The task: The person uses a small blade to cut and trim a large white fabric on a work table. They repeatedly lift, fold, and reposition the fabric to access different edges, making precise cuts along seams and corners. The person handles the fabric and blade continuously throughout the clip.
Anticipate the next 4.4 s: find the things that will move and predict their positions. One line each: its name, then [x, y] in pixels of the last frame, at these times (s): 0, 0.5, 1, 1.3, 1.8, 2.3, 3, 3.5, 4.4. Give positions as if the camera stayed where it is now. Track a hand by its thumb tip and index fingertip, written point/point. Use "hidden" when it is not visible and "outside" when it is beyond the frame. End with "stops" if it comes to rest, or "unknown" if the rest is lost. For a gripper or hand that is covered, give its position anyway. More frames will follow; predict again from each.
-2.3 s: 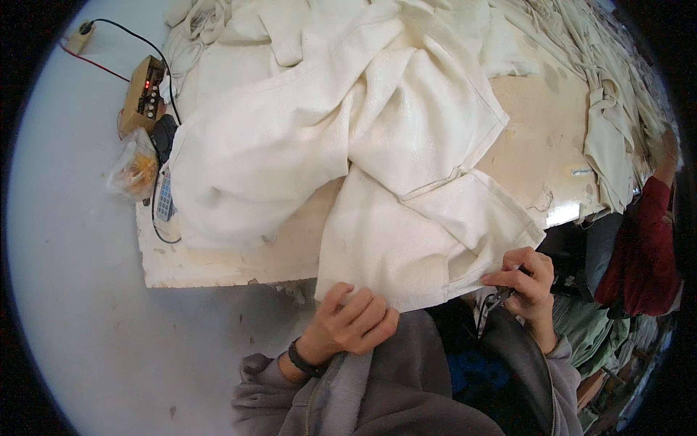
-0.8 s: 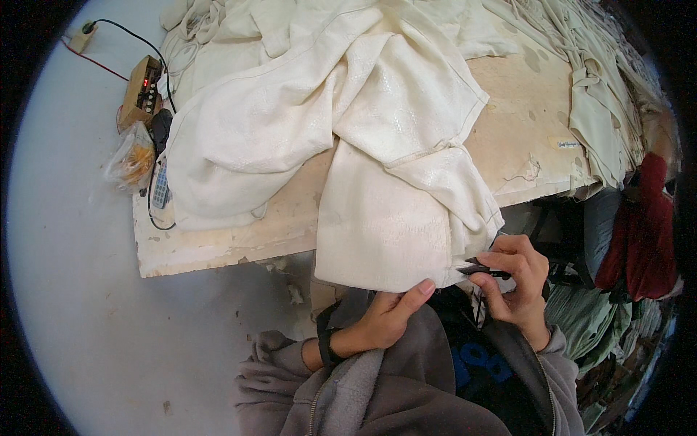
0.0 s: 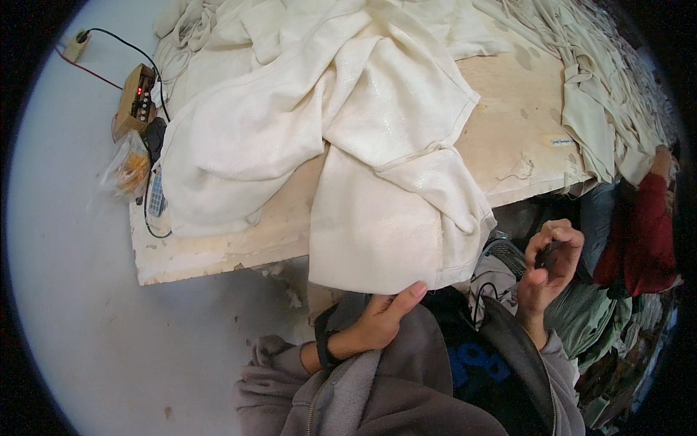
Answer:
white fabric garment: [343, 131] [342, 132] [341, 132] [341, 130] [341, 129] [341, 131] [374, 130] [395, 81] [366, 119]
small black thread snips: [543, 257] [547, 271] [467, 294] [486, 267] [524, 274] [543, 228] [612, 192] [642, 172] [574, 168]
left hand: [415, 286]/[427, 273] [410, 284]/[410, 258] [424, 281]/[414, 247] [425, 280]/[416, 245] [424, 286]/[414, 249] [384, 260]/[420, 230] [451, 333]/[444, 338] [187, 178]/[186, 137] [225, 213]/[219, 205]
right hand: [520, 274]/[548, 225] [541, 293]/[517, 284] [468, 284]/[455, 263] [462, 265]/[469, 257] [497, 274]/[490, 282] [522, 213]/[513, 206] [592, 218]/[593, 197] [635, 153]/[637, 143] [557, 158]/[561, 154]

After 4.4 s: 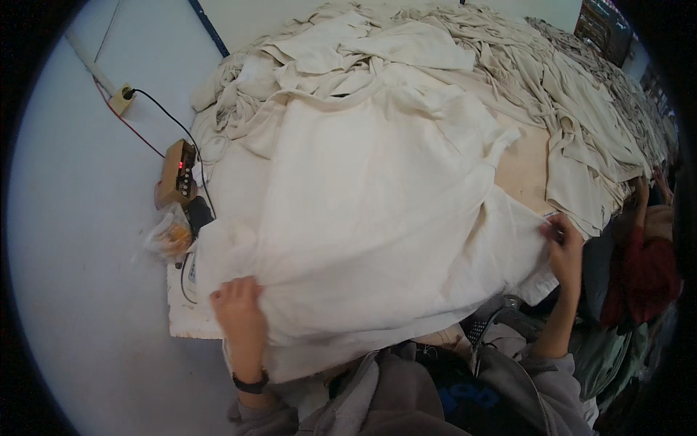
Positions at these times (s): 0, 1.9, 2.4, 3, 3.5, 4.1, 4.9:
white fabric garment: [376, 223] [365, 230] [363, 235] [336, 235] [360, 228] [358, 211] [351, 222]
small black thread snips: [558, 234] [542, 247] [610, 195] [550, 163] [496, 158] [498, 164] [501, 164]
left hand: [260, 290]/[256, 284] [241, 225]/[236, 234] [228, 285]/[220, 286] [209, 278]/[203, 281] [322, 215]/[301, 203] [274, 121]/[275, 118] [318, 242]/[313, 230]
right hand: [542, 230]/[546, 225] [493, 259]/[496, 244] [599, 180]/[601, 170] [545, 159]/[548, 152] [499, 164]/[485, 144] [503, 170]/[488, 151] [506, 171]/[489, 150]

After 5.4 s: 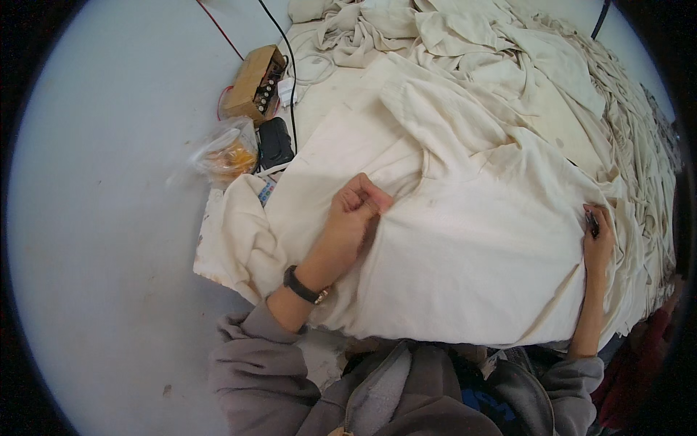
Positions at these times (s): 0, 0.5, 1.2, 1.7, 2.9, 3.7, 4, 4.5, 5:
white fabric garment: [441, 213] [429, 221] [414, 195] [428, 205] [443, 207] [438, 246] [440, 225] [486, 218] [501, 235]
small black thread snips: [591, 223] [523, 228] [424, 225] [528, 150] [580, 144] [587, 197] [542, 242] [579, 241] [596, 240]
left hand: [382, 195]/[376, 200] [389, 194]/[386, 197] [402, 204]/[397, 203] [387, 256]/[383, 232] [350, 224]/[339, 214] [255, 337]/[249, 325] [362, 287]/[357, 265] [520, 140]/[516, 113] [493, 281]/[498, 265]
right hand: [592, 233]/[590, 208] [511, 229]/[520, 205] [417, 229]/[422, 221] [510, 146]/[505, 135] [574, 142]/[579, 136] [574, 181]/[568, 180] [541, 240]/[538, 215] [569, 226]/[567, 212] [586, 225]/[582, 213]

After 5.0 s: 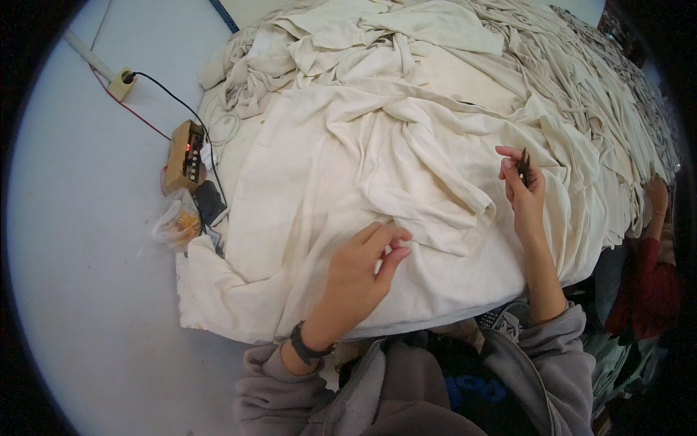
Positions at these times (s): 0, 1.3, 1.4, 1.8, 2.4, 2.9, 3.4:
white fabric garment: [397, 207] [402, 188] [400, 187] [394, 188] [429, 211] [431, 213] [422, 204]
small black thread snips: [525, 168] [481, 245] [471, 254] [505, 250] [584, 224] [581, 161] [545, 265]
left hand: [408, 251]/[407, 235] [414, 223]/[404, 237] [412, 225]/[404, 237] [411, 228]/[402, 241] [242, 226]/[219, 212] [351, 233]/[340, 203] [480, 276]/[478, 249]
right hand: [505, 160]/[499, 150] [445, 231]/[446, 211] [440, 231]/[437, 212] [477, 223]/[476, 226] [573, 206]/[580, 189] [556, 151]/[554, 152] [516, 268]/[512, 249]

